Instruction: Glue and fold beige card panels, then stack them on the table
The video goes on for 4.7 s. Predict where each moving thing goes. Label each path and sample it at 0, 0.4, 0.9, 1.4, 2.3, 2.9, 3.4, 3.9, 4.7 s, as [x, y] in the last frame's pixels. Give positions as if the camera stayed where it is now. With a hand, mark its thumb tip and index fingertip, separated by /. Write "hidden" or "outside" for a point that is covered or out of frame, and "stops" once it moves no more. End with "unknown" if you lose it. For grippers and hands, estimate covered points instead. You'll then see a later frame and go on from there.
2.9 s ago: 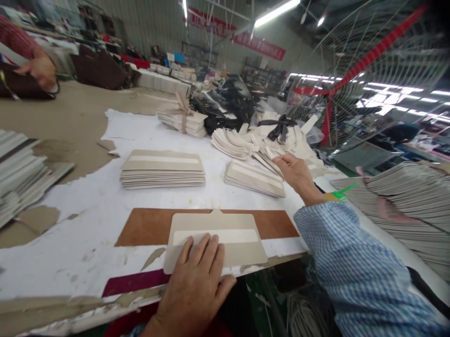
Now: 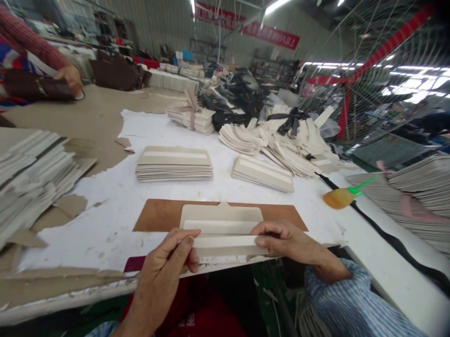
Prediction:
beige card panel with tab: [222, 227] [222, 227] [222, 227] [227, 227] [222, 224] [224, 217] [227, 217] [227, 218] [232, 217]
cream card strip: [225, 245] [229, 220] [225, 213] [225, 213] [224, 214] [222, 210] [222, 210] [222, 210] [227, 208]
left hand: [192, 238]/[198, 237] [196, 218]/[196, 212] [186, 212]/[186, 216] [184, 211]/[186, 212] [185, 214]/[183, 203] [190, 210]/[190, 211] [190, 211]/[188, 213] [190, 211]/[188, 213] [214, 226]/[212, 210]
right hand: [255, 242]/[254, 246] [263, 212]/[265, 214] [256, 208]/[262, 212] [255, 211]/[257, 215] [258, 212]/[260, 216] [255, 210]/[258, 215] [256, 210]/[258, 214] [256, 211]/[258, 217] [249, 217]/[243, 213]

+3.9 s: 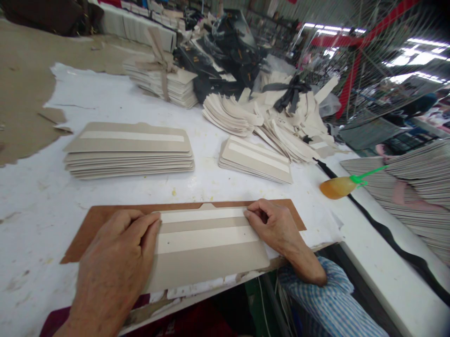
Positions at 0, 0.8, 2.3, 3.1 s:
beige card panel with tab: [207, 245] [212, 246] [208, 254] [268, 164]
cream card strip: [204, 214] [210, 213] [207, 216] [265, 137]
left hand: [156, 224]/[157, 221] [192, 242]/[190, 217] [144, 249]/[132, 217] [167, 249]/[163, 213]
right hand: [248, 211]/[250, 217] [239, 225]/[232, 218] [252, 235]/[257, 209] [310, 151]/[300, 145]

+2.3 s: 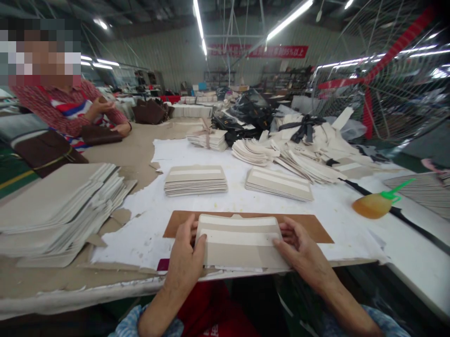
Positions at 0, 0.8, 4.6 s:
beige card panel with tab: [240, 241] [273, 180] [274, 185]
cream card strip: [239, 221] [273, 164] [274, 178]
beige card panel with tab: [196, 173] [196, 173] [232, 235]
left hand: [202, 233]/[195, 216] [217, 228]/[212, 214] [251, 292]/[253, 287]
right hand: [274, 235]/[281, 219] [305, 170]/[304, 166] [274, 258]/[259, 248]

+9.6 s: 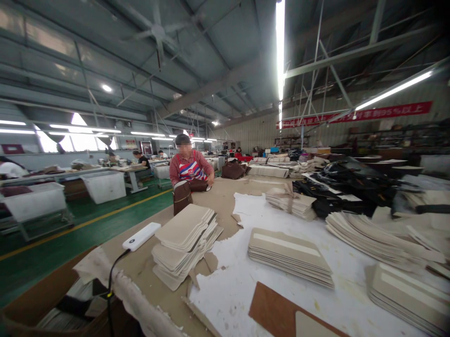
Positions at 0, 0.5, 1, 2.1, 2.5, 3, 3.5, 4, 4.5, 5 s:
beige card panel with tab: [320, 329] [320, 329] outside outside outside outside outside outside outside outside
glue bottle with green nozzle: hidden hidden outside [370, 333] [365, 325] [349, 305] [358, 307] [362, 308] [346, 299] [383, 317]

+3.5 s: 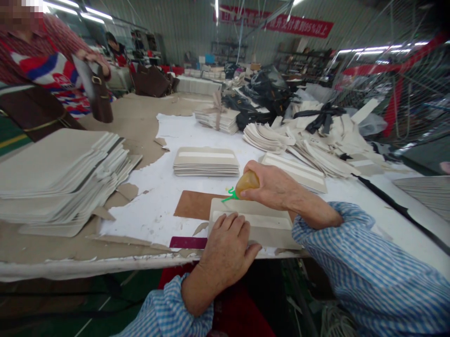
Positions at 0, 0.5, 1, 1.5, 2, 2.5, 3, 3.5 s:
beige card panel with tab: [252, 225] [250, 224] [252, 224] [250, 223] [248, 221] [245, 221] stops
glue bottle with green nozzle: [246, 183] [248, 183] [240, 182] [258, 183] [274, 185] [301, 190] [326, 197] hidden
left hand: [260, 246]/[250, 226] [257, 246]/[248, 226] [259, 246]/[250, 225] [259, 246]/[250, 225] [257, 244]/[249, 224] [254, 243]/[249, 225] stops
right hand: [241, 193]/[246, 180] [243, 193]/[249, 180] [236, 192]/[240, 179] [253, 192]/[259, 180] [269, 194]/[275, 182] [293, 197]/[302, 189] [316, 202]/[325, 196] unknown

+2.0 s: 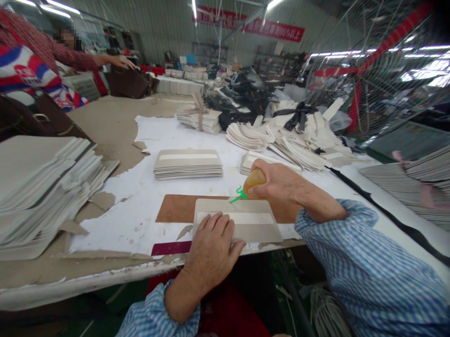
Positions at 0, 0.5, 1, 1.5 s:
glue bottle with green nozzle: [254, 183] [278, 185] [301, 190] hidden
right hand: [249, 191]/[254, 179] [272, 192]/[279, 185] [293, 196]/[300, 189] unknown

